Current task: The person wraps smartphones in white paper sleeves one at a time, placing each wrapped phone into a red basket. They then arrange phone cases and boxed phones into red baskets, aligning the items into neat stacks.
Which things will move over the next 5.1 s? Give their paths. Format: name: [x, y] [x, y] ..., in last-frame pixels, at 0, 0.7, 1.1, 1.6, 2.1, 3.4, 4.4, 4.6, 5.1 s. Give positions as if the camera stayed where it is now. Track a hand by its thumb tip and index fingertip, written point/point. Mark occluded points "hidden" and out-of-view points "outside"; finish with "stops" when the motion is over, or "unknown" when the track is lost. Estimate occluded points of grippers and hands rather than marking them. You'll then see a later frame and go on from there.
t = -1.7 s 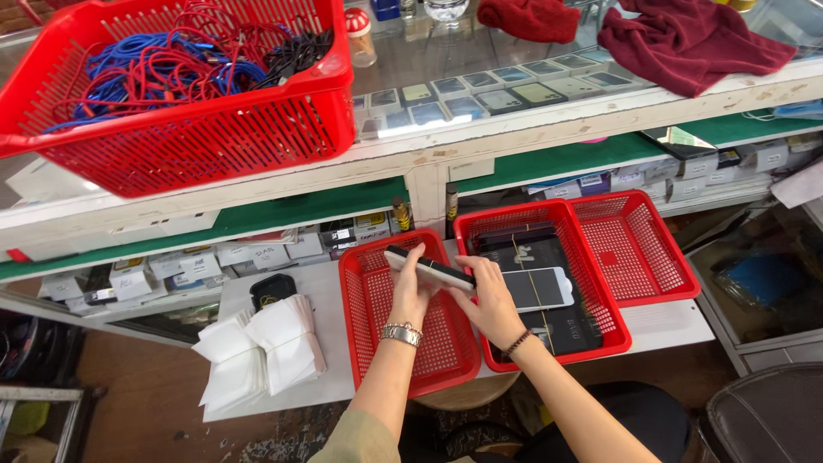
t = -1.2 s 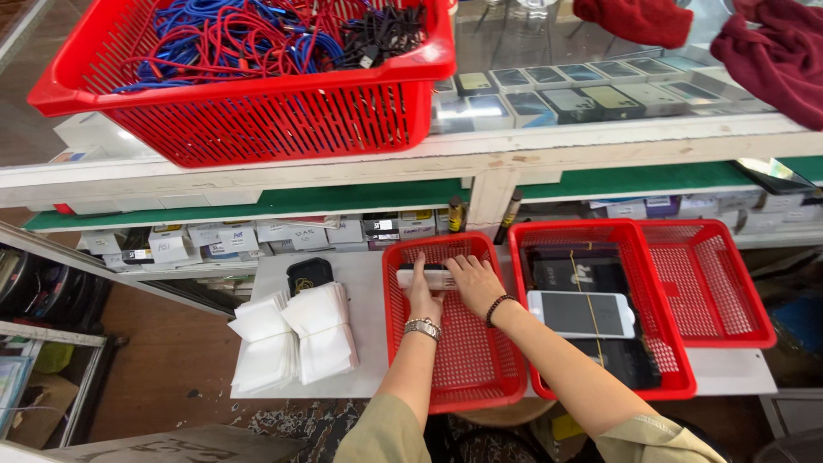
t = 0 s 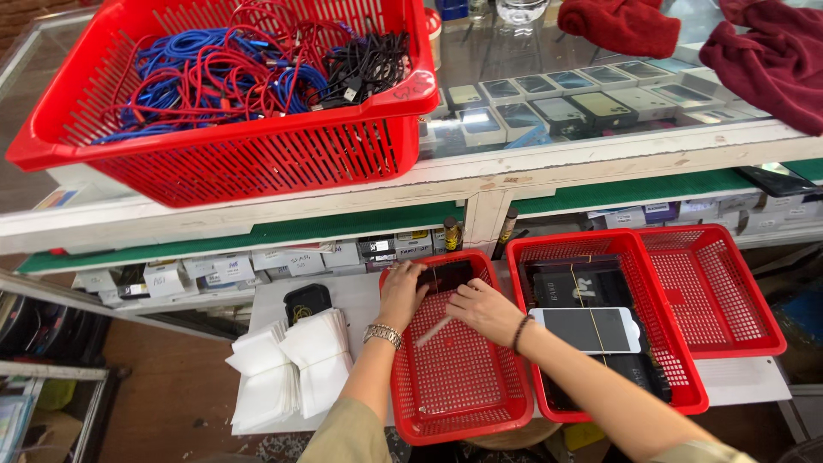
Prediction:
white screen protector bundle: [585, 331] [585, 331] [585, 331] [566, 328] [581, 322] [432, 279] stops
left hand: [424, 286]/[422, 269] [421, 299]/[419, 284] [420, 287]/[405, 247] [454, 284]/[436, 239] [451, 286]/[431, 259] [425, 267]/[435, 280] [417, 291]/[380, 279] [473, 281]/[469, 263] [530, 284]/[508, 266]
right hand: [462, 316]/[454, 310] [439, 281]/[429, 269] [441, 294]/[434, 273] [569, 358]/[562, 294] [568, 346]/[585, 302] [443, 304]/[442, 268] [450, 278]/[461, 256] [564, 256]/[564, 249] [580, 267]/[601, 270]

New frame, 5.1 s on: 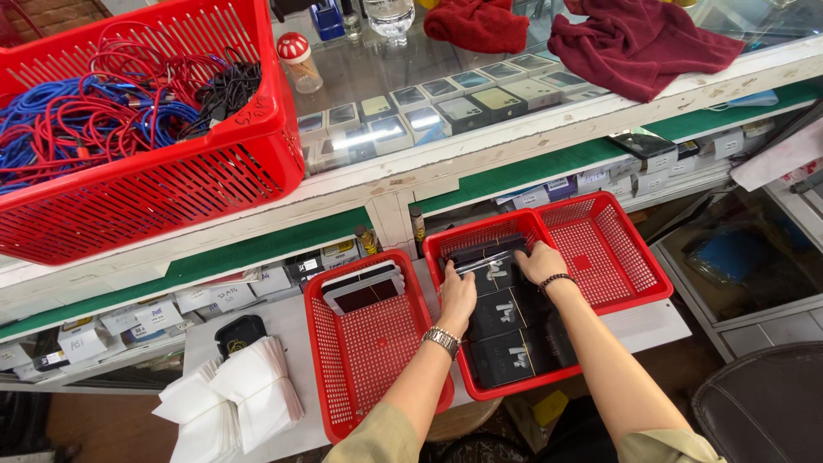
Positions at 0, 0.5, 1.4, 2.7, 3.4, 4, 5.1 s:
black screen protector bundle: [495, 273] [493, 266] [378, 309] [366, 295] stops
black screen protector bundle: [504, 313] [504, 313] [504, 313] [504, 309] [509, 301] [369, 306] [366, 299]
left hand: [469, 276]/[449, 262] [469, 278]/[449, 261] [350, 318]/[348, 306] [367, 292]/[373, 294] [486, 299]/[463, 265] [367, 318]/[347, 309] [451, 278]/[445, 251]
right hand: [513, 251]/[533, 250] [509, 258]/[527, 250] [415, 308]/[417, 285] [529, 290]/[555, 283] [528, 275]/[534, 268] [413, 301]/[409, 286] [527, 244]/[525, 245]

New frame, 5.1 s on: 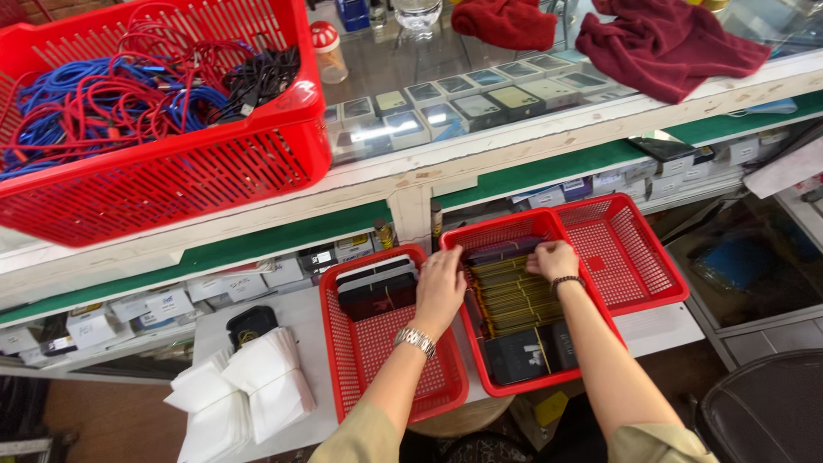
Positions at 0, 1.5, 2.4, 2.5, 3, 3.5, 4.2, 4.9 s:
purple screen protector bundle: [503, 255] [383, 303] stops
purple screen protector bundle: [503, 247] [503, 247] [503, 247] [503, 247] [505, 251] [513, 249] [378, 310] [390, 307]
left hand: [461, 276]/[456, 248] [357, 292]/[366, 293] [383, 297]/[387, 302] [389, 289]/[394, 295] [483, 266]/[481, 256] [495, 278]/[494, 274] [389, 322]/[378, 318] [411, 315]/[389, 285]
right hand: [537, 244]/[534, 245] [421, 299]/[404, 285] [461, 253]/[464, 240] [507, 236]/[511, 228] [518, 254]/[519, 243] [501, 251]/[499, 258] [412, 310]/[392, 295] [417, 304]/[414, 276]

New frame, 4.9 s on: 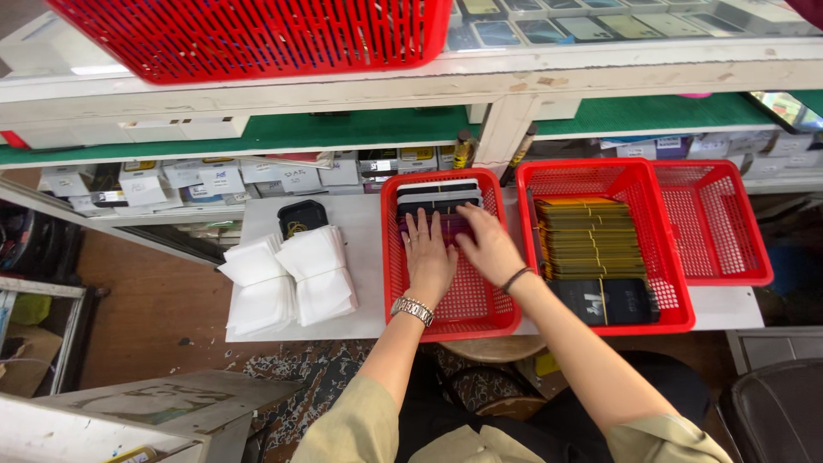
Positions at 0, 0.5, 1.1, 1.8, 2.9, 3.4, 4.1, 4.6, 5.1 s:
black screen protector bundle: [601, 302] [595, 303] [533, 262] [495, 190] hidden [434, 219] stops
left hand: [449, 247]/[434, 213] [551, 293]/[550, 264] [495, 224]/[497, 217] [430, 257]/[436, 230] [454, 240]/[435, 194] [545, 249]/[550, 213] [533, 210]/[540, 191] [536, 202]/[534, 194] [527, 218]/[534, 201]
right hand: [460, 237]/[462, 209] [568, 285]/[577, 274] [525, 253]/[513, 244] [490, 200]/[497, 174] [511, 205]/[511, 190] [588, 250]/[591, 226] [561, 228]/[569, 199] [553, 237]/[568, 213] [561, 194]/[550, 198]

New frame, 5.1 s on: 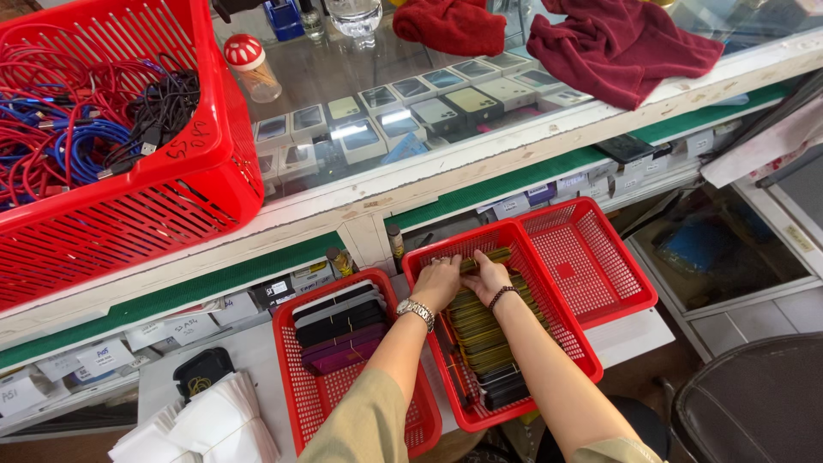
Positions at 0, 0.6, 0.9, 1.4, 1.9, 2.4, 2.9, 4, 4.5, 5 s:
yellow screen protector bundle: [480, 260] [446, 282] [371, 353] [348, 361] stops
left hand: [453, 278]/[454, 259] [435, 290]/[421, 272] [357, 318]/[374, 317] [350, 341]/[370, 339] [370, 333]/[359, 314] [415, 304]/[405, 279] [421, 292]/[417, 285] [460, 286]/[460, 269] [463, 292]/[467, 274] [420, 251]/[424, 250]
right hand: [476, 247]/[470, 251] [460, 269]/[456, 252] [385, 323]/[381, 296] [380, 350]/[347, 328] [382, 313]/[389, 278] [438, 289]/[449, 275] [434, 289]/[439, 277] [487, 274]/[483, 254] [475, 259]/[471, 264] [463, 268]/[456, 252]

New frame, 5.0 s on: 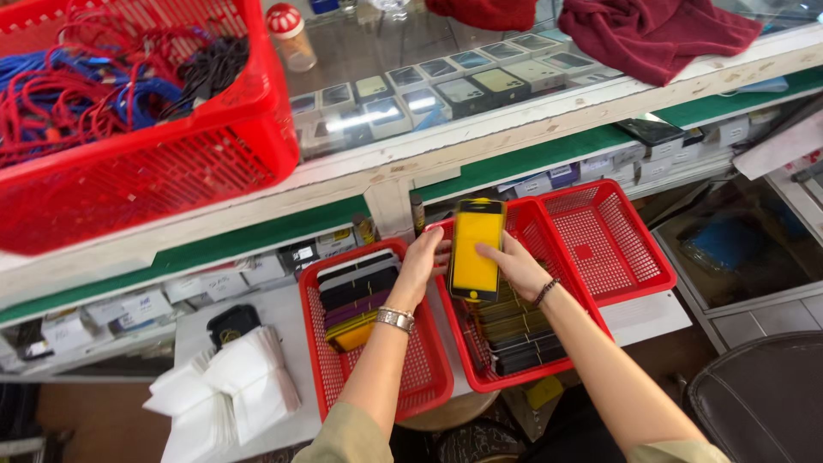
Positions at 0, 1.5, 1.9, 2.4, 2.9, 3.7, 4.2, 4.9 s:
yellow screen protector bundle: [477, 250] [380, 334] [383, 334] [385, 336] [372, 343] stops
yellow screen protector bundle: [499, 264] [499, 264] [499, 264] [499, 264] [492, 273] [502, 258] [475, 249] [356, 324]
left hand: [439, 228]/[443, 228] [388, 309]/[370, 281] [392, 312]/[369, 283] [398, 307]/[377, 277] [476, 287]/[475, 276] [477, 267]/[478, 260] [476, 252]/[429, 218] [344, 287]/[334, 297]
right hand: [480, 247]/[474, 232] [403, 285]/[420, 267] [402, 289]/[422, 272] [389, 274]/[413, 252] [510, 251]/[506, 246] [519, 253]/[531, 248] [488, 249]/[490, 230] [397, 292]/[399, 255]

